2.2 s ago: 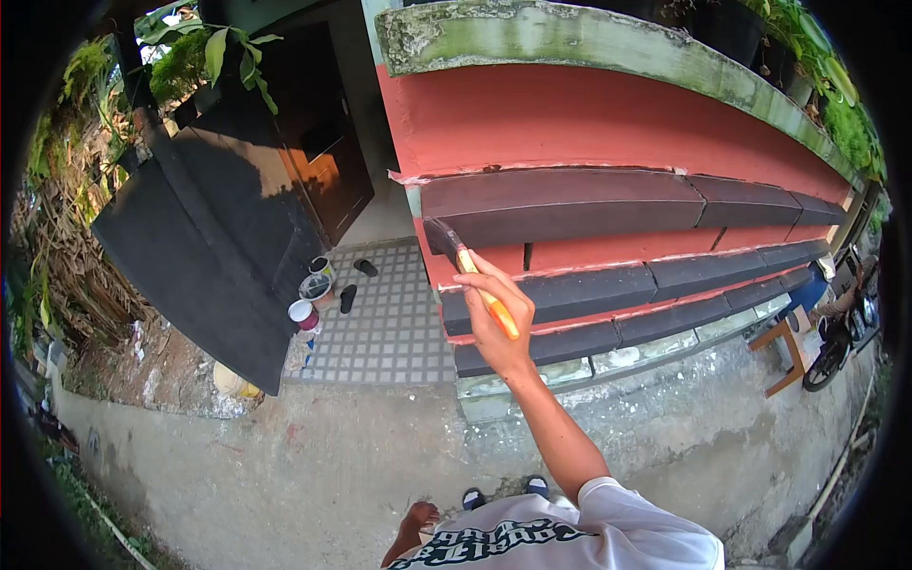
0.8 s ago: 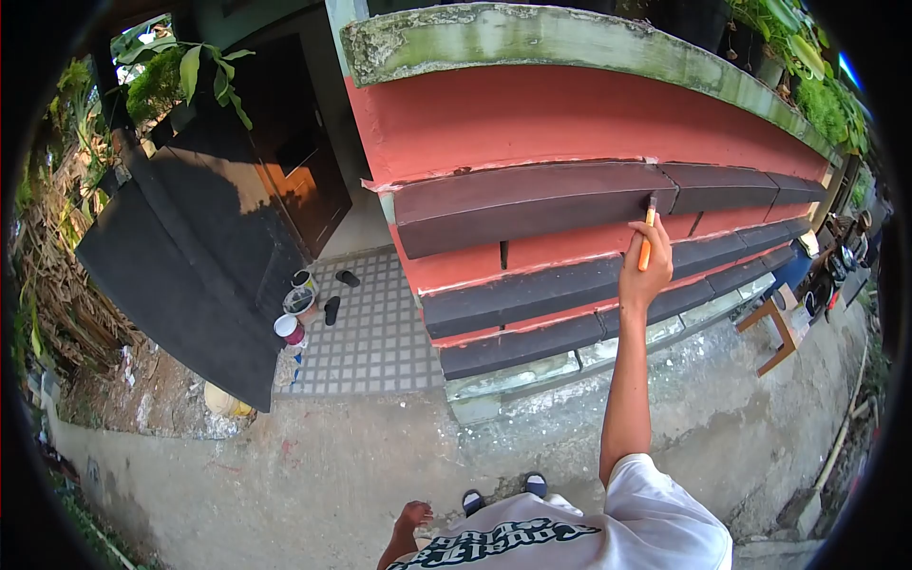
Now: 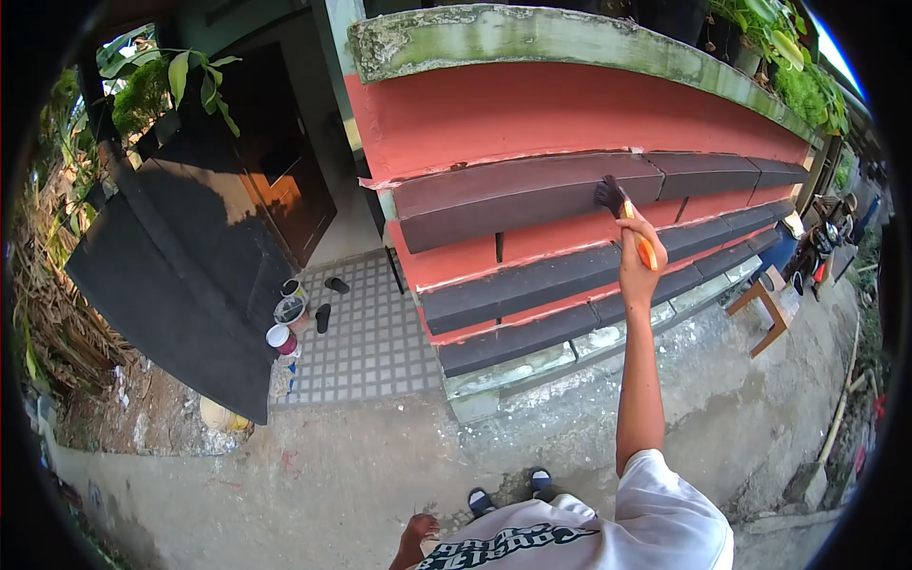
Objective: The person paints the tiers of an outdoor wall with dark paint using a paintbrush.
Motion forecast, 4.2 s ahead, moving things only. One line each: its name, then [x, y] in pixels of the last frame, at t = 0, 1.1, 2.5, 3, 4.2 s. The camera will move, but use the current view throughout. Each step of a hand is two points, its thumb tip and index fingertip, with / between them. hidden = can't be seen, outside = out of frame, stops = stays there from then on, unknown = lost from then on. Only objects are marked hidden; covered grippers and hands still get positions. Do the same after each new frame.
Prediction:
paintbrush with orange-tipped wooden handle: [628, 217] [684, 224] [601, 230] [685, 224] [575, 242]
left hand: [433, 516]/[436, 517] [512, 505]/[514, 505] [503, 512]/[506, 512] [493, 510]/[495, 512] [475, 521]/[478, 523]
right hand: [627, 227]/[622, 222] [680, 232]/[678, 226] [598, 239]/[594, 233] [681, 229]/[678, 223] [574, 255]/[571, 249]

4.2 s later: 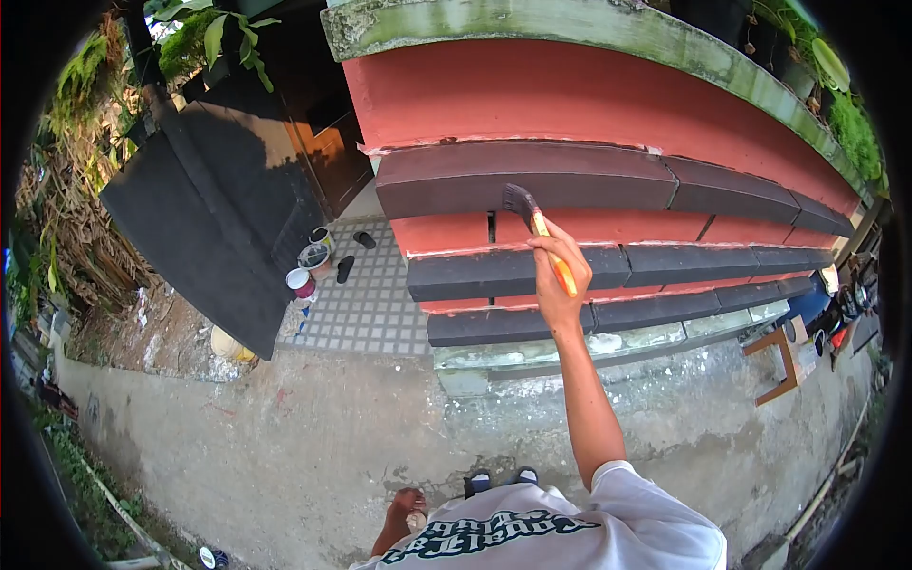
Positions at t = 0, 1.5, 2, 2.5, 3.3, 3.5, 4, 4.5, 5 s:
paintbrush with orange-tipped wooden handle: [542, 234] [556, 223] [406, 239] [667, 247] [595, 239] [670, 244] [651, 142] [428, 117] [524, 117]
left hand: [421, 492]/[424, 494] [409, 490]/[412, 492] [417, 509]/[421, 510] [424, 472]/[425, 473] [473, 485]/[475, 487] [485, 482]/[487, 484] [489, 488]/[491, 489] [467, 498]/[468, 498] [446, 485]/[448, 487]
right hand: [539, 248]/[535, 240] [544, 231]/[544, 220] [408, 255]/[399, 242] [660, 255]/[659, 242] [591, 257]/[587, 244] [665, 254]/[664, 243] [652, 134]/[642, 134] [421, 114]/[420, 120] [522, 112]/[519, 119]

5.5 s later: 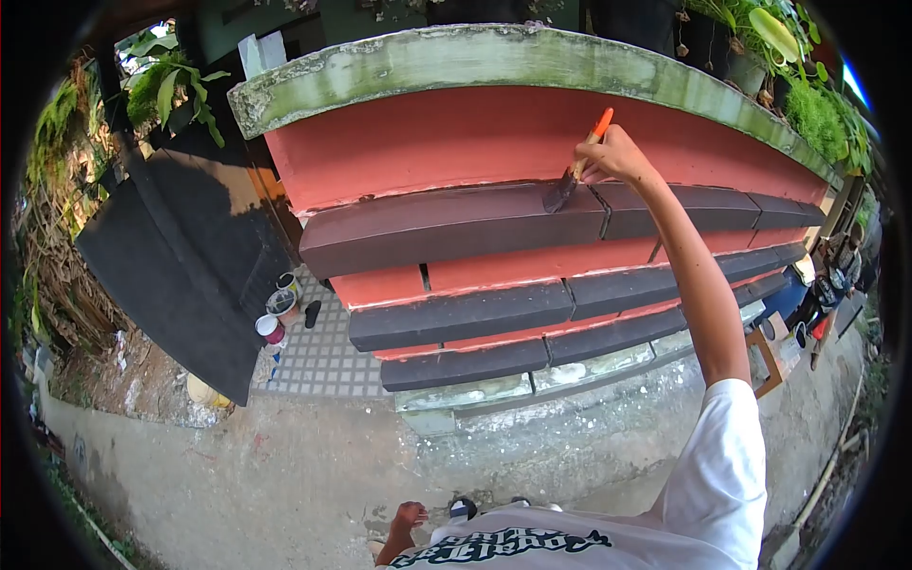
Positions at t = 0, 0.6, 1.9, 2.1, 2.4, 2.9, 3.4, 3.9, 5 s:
paintbrush with orange-tipped wooden handle: [581, 158] [553, 153] [328, 176] [348, 177] [411, 164] [541, 153] [604, 149] [559, 156] [323, 186]
left hand: [423, 506]/[426, 507] [423, 512]/[426, 514] [410, 531]/[413, 533] [410, 532]/[413, 535] [411, 526]/[415, 529] [420, 519]/[424, 521] [425, 519]/[430, 522] [425, 521]/[428, 524] [404, 533]/[408, 535]
right hand: [580, 151]/[584, 162] [541, 150]/[551, 148] [318, 173]/[328, 179] [342, 174]/[347, 180] [409, 159]/[413, 168] [539, 145]/[546, 153] [600, 140]/[613, 140] [557, 154]/[562, 147] [316, 179]/[325, 189]

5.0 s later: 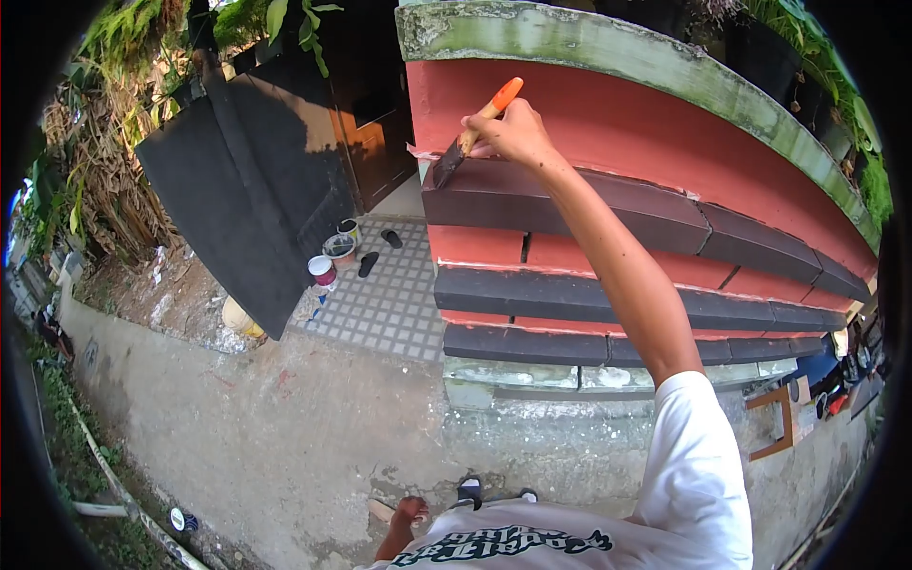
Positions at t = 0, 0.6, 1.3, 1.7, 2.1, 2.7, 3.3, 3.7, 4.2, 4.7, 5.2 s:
paintbrush with orange-tipped wooden handle: [475, 131] [575, 153] [708, 186] [737, 196] [704, 167] [662, 162] [587, 137] [524, 128] [447, 123] [414, 121] [487, 130]
left hand: [424, 500]/[427, 502] [423, 496]/[427, 500] [449, 493]/[450, 496] [467, 497]/[469, 500] [469, 503]/[471, 506] [454, 507]/[456, 510] [434, 500]/[437, 502] [420, 496]/[425, 500] [411, 505]/[414, 507] stops
right hand: [470, 122]/[474, 134] [577, 143]/[576, 153] [708, 176]/[708, 184] [738, 184]/[741, 194] [701, 164]/[709, 167] [656, 160]/[665, 159] [576, 132]/[592, 134] [514, 122]/[531, 125] [436, 117]/[454, 122] [407, 110]/[419, 123] [486, 119]/[495, 132]

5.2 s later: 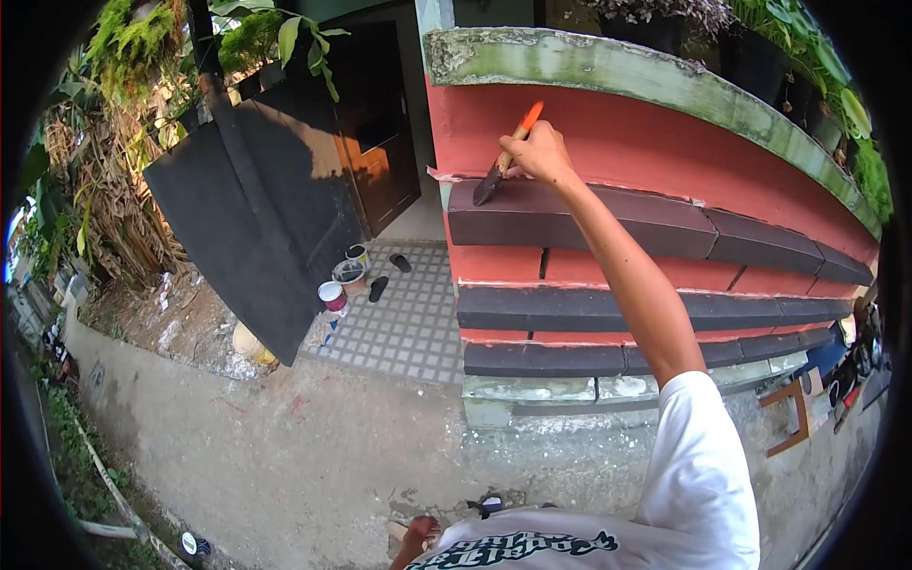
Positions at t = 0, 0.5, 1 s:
paintbrush with orange-tipped wooden handle: [509, 151] [627, 168] [722, 195]
left hand: [436, 518]/[439, 521] [448, 509]/[450, 513] [469, 508]/[471, 512]
right hand: [507, 141]/[515, 154] [627, 155]/[630, 166] [724, 183]/[725, 189]

